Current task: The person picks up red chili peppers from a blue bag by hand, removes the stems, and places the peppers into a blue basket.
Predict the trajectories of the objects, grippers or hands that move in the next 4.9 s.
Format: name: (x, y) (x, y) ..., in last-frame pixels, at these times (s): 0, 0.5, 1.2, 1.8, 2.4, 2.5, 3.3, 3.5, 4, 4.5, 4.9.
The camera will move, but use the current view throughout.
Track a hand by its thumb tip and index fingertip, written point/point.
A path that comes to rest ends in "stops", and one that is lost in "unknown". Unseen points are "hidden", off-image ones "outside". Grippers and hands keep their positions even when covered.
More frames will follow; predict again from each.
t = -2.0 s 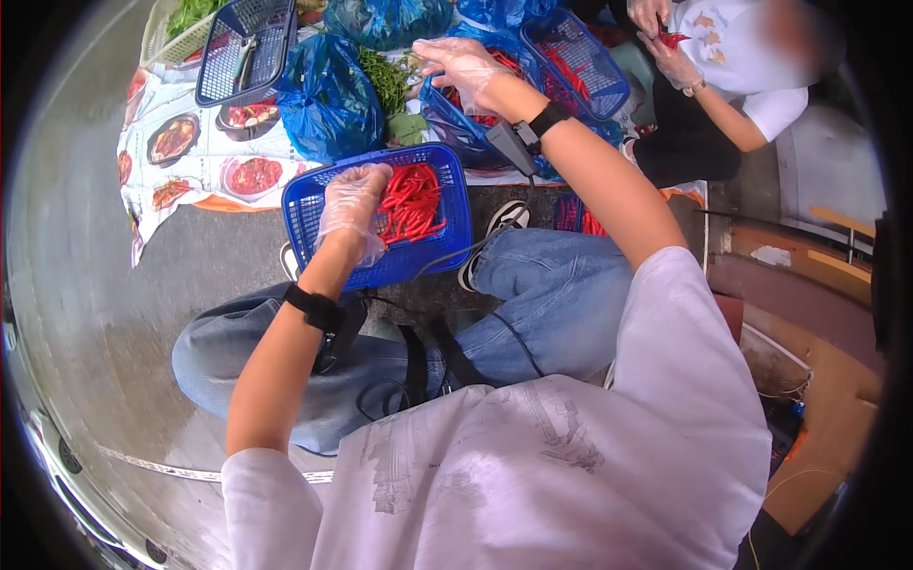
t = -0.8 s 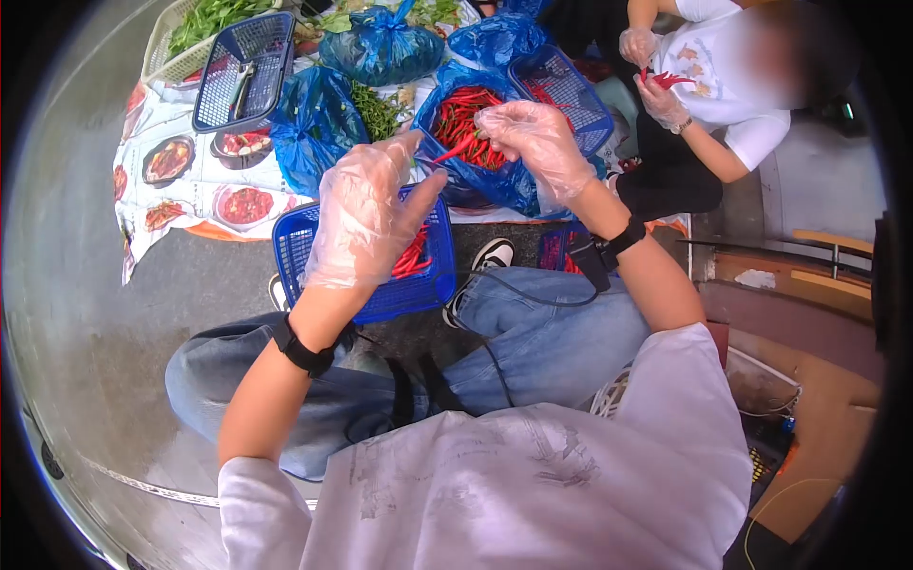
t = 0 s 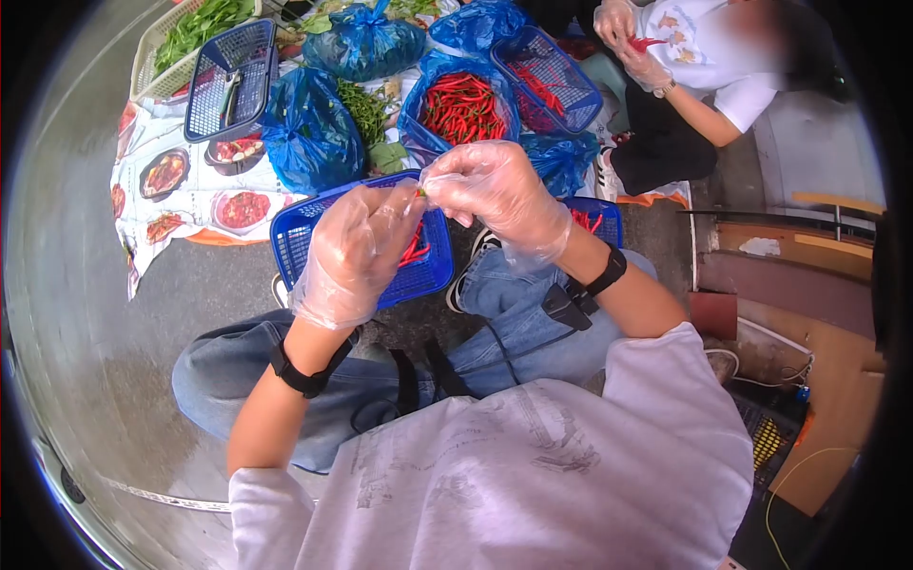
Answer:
red chili pepper: hidden hidden hidden (427, 143) (432, 180) (434, 180) (413, 176) (412, 182) hidden hidden hidden
left hand: (410, 214)/(414, 194) (380, 197)/(379, 194) (389, 219)/(379, 225) (417, 171)/(418, 125) (422, 200)/(424, 186) (422, 203)/(427, 186) (413, 189)/(421, 193) (412, 192)/(418, 199) (373, 222)/(372, 224) (384, 244)/(385, 233) (396, 180)/(380, 172)
right hand: (432, 190)/(429, 195) (409, 86)/(398, 87) (461, 129)/(466, 127) (437, 154)/(438, 151) (445, 182)/(443, 179) (446, 185)/(443, 181) (435, 172)/(421, 174) (430, 171)/(418, 175) (450, 81)/(452, 82) (444, 128)/(446, 128) (474, 90)/(473, 92)

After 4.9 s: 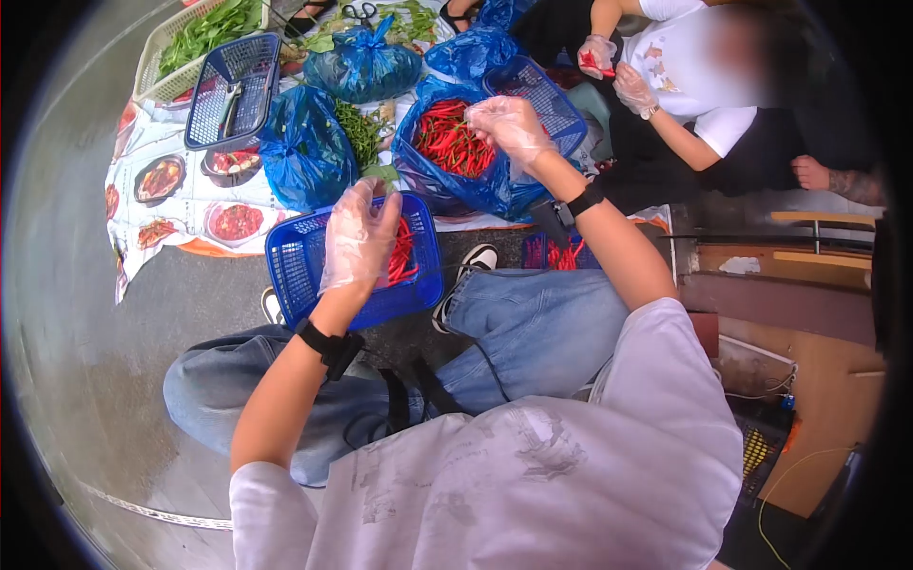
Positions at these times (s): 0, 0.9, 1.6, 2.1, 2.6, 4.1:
red chili pepper: (466, 137) (426, 201) (434, 211) hidden hidden hidden
left hand: (395, 199)/(379, 191) (424, 221)/(426, 211) (427, 224)/(433, 213) (379, 226)/(373, 225) (374, 252)/(370, 256) (430, 215)/(432, 207)
right hand: (470, 117)/(469, 119) (440, 206)/(440, 199) (446, 209)/(442, 209) (406, 110)/(397, 117) (465, 145)/(458, 143) (446, 203)/(448, 199)

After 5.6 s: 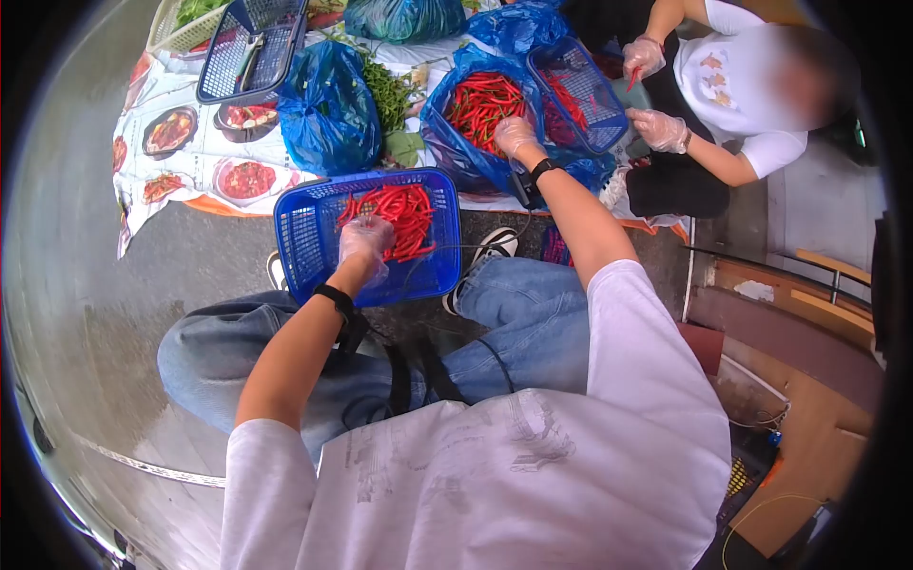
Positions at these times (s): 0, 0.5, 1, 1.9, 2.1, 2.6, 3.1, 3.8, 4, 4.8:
red chili pepper: hidden hidden (472, 199) (470, 204) (453, 190) hidden hidden hidden hidden hidden
red chili pepper: hidden hidden hidden hidden hidden hidden hidden (502, 117) (515, 107) (463, 199)
green chili stem: hidden hidden hidden hidden (467, 188) (420, 68) hidden hidden hidden hidden
left hand: (394, 225)/(389, 223) (347, 188)/(343, 192) (457, 214)/(465, 192) (468, 220)/(470, 208) (458, 207)/(453, 198) (411, 203)/(413, 204) (378, 234)/(377, 234) (381, 237)/(362, 228) (358, 220)/(341, 224) (453, 215)/(458, 202)
right hand: (497, 125)/(501, 132) (491, 122)/(496, 123) (489, 203)/(491, 196) (491, 210)/(483, 205) (480, 194)/(473, 186) (436, 67)/(432, 68) (501, 123)/(494, 113) (516, 112)/(518, 108) (540, 105)/(542, 104) (475, 201)/(478, 197)

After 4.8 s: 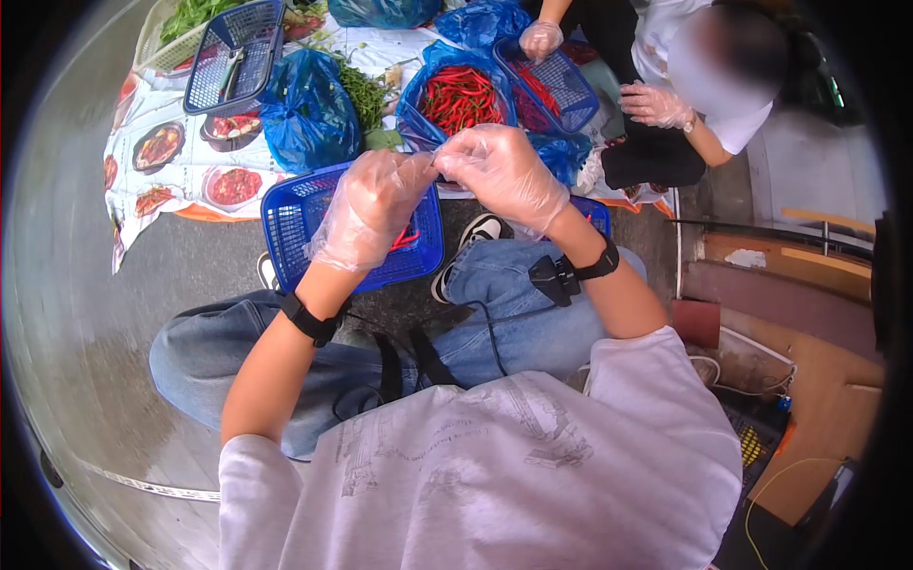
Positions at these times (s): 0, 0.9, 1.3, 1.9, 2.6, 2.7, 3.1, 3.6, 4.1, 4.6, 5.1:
red chili pepper: hidden hidden hidden hidden hidden hidden (448, 108) (413, 145) (423, 156) (430, 162) (438, 164)
green chili stem: hidden hidden hidden hidden hidden hidden hidden (445, 128) (442, 150) (446, 133) (449, 117)
left hand: (424, 179)/(427, 165) (371, 171)/(370, 173) (374, 225)/(370, 222) (369, 207)/(356, 212) (387, 204)/(377, 208) (391, 199)/(382, 204) (405, 161)/(392, 155) (416, 159)/(412, 143) (426, 165)/(422, 154) (432, 178)/(433, 171) (436, 176)/(439, 164)
right hand: (443, 164)/(446, 162) (420, 85)/(415, 89) (476, 103)/(477, 105) (463, 132)/(471, 134) (464, 132)/(467, 138) (466, 124)/(470, 133) (459, 104)/(465, 107) (445, 138)/(450, 121) (446, 158)/(445, 149) (446, 166)/(448, 160) (451, 164)/(449, 165)

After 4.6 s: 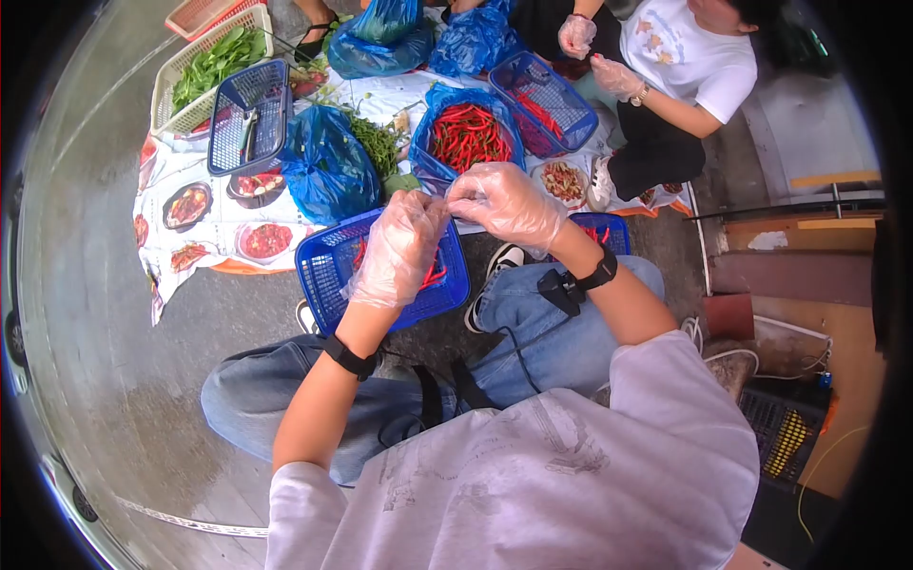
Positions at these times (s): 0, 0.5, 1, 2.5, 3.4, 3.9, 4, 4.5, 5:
red chili pepper: hidden hidden hidden (456, 156) (447, 209) (439, 196) hidden hidden hidden
green chili stem: (451, 177) (452, 161) (454, 147) hidden hidden hidden hidden hidden hidden
green chili stem: hidden hidden hidden hidden hidden (452, 185) (453, 161) hidden hidden
left hand: (445, 219)/(444, 213) (447, 218)/(448, 207) (414, 205)/(411, 200) (436, 187)/(428, 174) (446, 220)/(443, 216) (439, 209)/(437, 195) (418, 204)/(414, 196) (402, 253)/(399, 251) (398, 235)/(393, 238)
right hand: (455, 207)/(457, 201) (459, 205)/(458, 206) (465, 152)/(453, 150) (479, 153)/(469, 156) (456, 206)/(458, 206) (465, 189)/(452, 189) (466, 165)/(452, 162) (491, 147)/(488, 148) (465, 161)/(474, 167)

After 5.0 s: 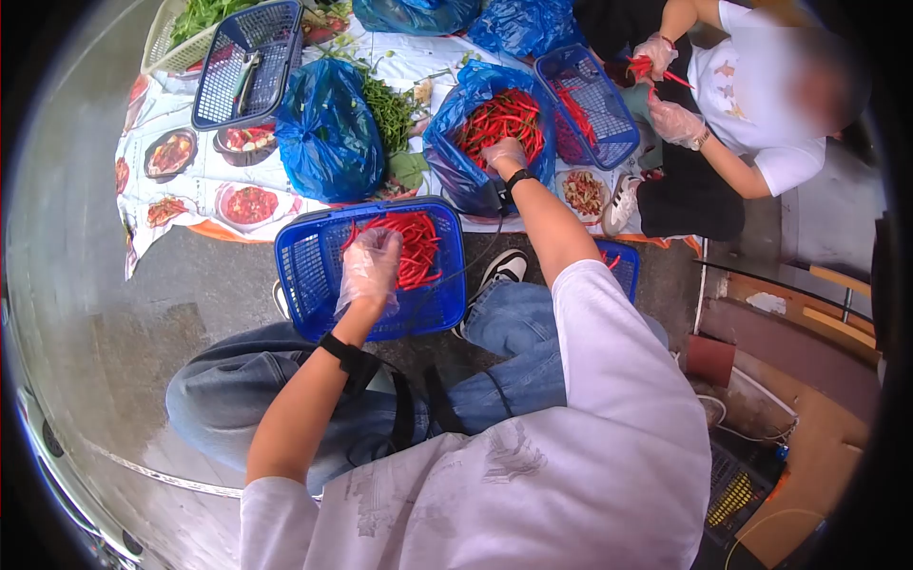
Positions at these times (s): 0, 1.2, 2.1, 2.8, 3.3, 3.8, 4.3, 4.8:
left hand: (395, 236)/(389, 236) (465, 255)/(457, 244) (463, 264)/(467, 254) (395, 242)/(389, 237) (390, 241)/(382, 235) (407, 231)/(403, 224) (470, 273)/(471, 268) (460, 261)/(466, 252)
right hand: (485, 150)/(493, 158) (479, 251)/(482, 239) (479, 243)/(475, 246) (450, 99)/(444, 107) (483, 147)/(494, 150) (513, 148)/(520, 151) (484, 259)/(489, 255) (476, 253)/(470, 251)

